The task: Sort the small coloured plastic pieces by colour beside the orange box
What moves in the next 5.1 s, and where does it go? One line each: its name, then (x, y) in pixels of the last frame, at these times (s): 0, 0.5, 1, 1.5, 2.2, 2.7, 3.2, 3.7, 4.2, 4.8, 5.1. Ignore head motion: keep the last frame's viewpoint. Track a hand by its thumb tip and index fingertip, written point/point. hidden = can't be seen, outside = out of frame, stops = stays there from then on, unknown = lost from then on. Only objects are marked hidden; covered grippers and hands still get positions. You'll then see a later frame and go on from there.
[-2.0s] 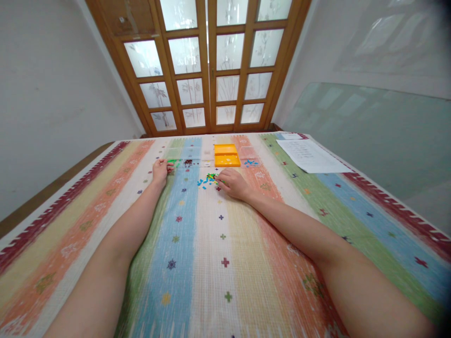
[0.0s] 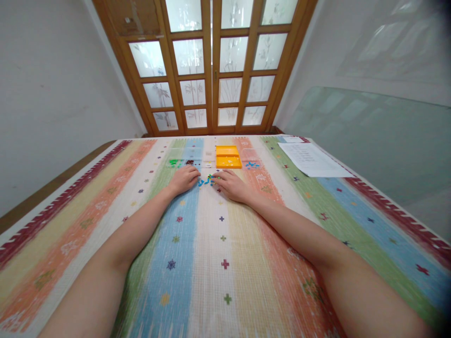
small blue plastic piece: hidden hidden hidden hidden (219, 178) (256, 157) (253, 165) hidden hidden hidden hidden
left hand: (198, 178)/(202, 178) (198, 178)/(202, 178) (202, 180)/(209, 172) (203, 180)/(209, 175) (204, 182)/(207, 181) (201, 183)/(204, 183) (198, 180)/(201, 180) stops
right hand: (218, 186)/(210, 183) (228, 174)/(224, 174) (221, 182)/(217, 176) (221, 181)/(218, 179) (220, 183)/(217, 182) (257, 157)/(255, 158) (249, 163)/(248, 163) (242, 168)/(239, 168) (239, 173)/(238, 175) (212, 179)/(212, 178) (212, 180)/(212, 182)

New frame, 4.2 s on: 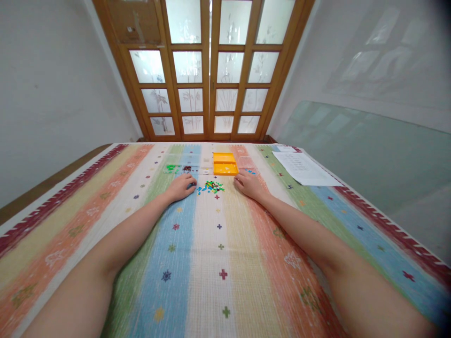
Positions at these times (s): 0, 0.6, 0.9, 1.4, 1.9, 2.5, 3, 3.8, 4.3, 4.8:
small yellow plastic piece: hidden hidden hidden (209, 183) (211, 179) (207, 162) (207, 169) stops
small white plastic piece: hidden hidden hidden hidden hidden hidden hidden (209, 181) (224, 166) (226, 164)
right hand: (236, 180)/(235, 182) (210, 185)/(209, 185) (209, 187)/(209, 189) (211, 186)/(209, 185) (213, 182)/(211, 182) (213, 165)/(207, 162) (215, 176)/(212, 177) (210, 182)/(210, 183) (224, 169)/(222, 169) (227, 168)/(224, 165)

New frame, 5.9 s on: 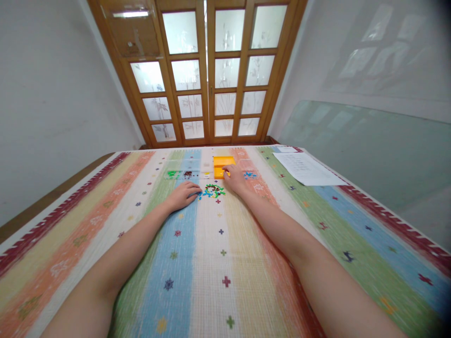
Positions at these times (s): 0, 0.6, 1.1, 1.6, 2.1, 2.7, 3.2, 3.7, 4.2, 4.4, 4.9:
left hand: (197, 195)/(203, 192) (198, 196)/(200, 197) (200, 198)/(202, 199) (205, 203)/(211, 194) (203, 199)/(208, 195) (203, 199)/(209, 194) (205, 202)/(212, 191) (201, 198)/(208, 195) stops
right hand: (226, 173)/(221, 169) (223, 174)/(219, 173) (220, 176)/(217, 176) (219, 177)/(216, 177) (219, 178)/(216, 178) (218, 179)/(215, 179) stops

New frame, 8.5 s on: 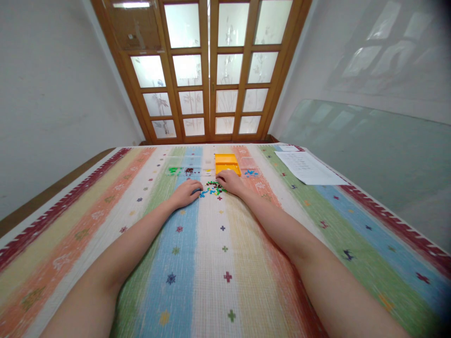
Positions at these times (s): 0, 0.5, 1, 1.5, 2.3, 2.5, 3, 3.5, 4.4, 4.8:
small green plastic piece: hidden hidden (202, 189) (198, 187) (196, 186) (193, 184) (175, 172) hidden hidden hidden
left hand: (200, 193)/(205, 192) (200, 193)/(204, 192) (201, 193)/(205, 192) (193, 190)/(200, 188) (195, 188)/(197, 188) (193, 186)/(194, 186) (177, 173)/(177, 172) (173, 175)/(171, 166) (184, 180)/(189, 176) (186, 182)/(191, 180)
right hand: (218, 179)/(217, 181) (218, 179)/(217, 181) (218, 179)/(217, 181) (218, 178)/(217, 181) (218, 179)/(216, 181) (218, 179)/(217, 181) (218, 179)/(217, 181) (217, 180)/(216, 182) (204, 196)/(204, 195) (204, 195)/(205, 196)

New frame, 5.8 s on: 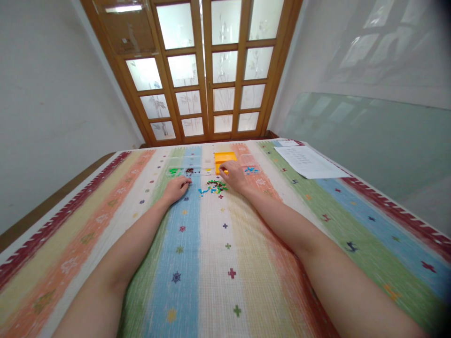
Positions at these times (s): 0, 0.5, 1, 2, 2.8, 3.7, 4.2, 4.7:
small white plastic piece: (221, 168) (231, 165) (231, 165) hidden hidden hidden hidden hidden
right hand: (221, 171)/(220, 171) (232, 169)/(230, 169) (232, 169)/(230, 169) (230, 170)/(228, 171) (227, 172)/(225, 173) stops

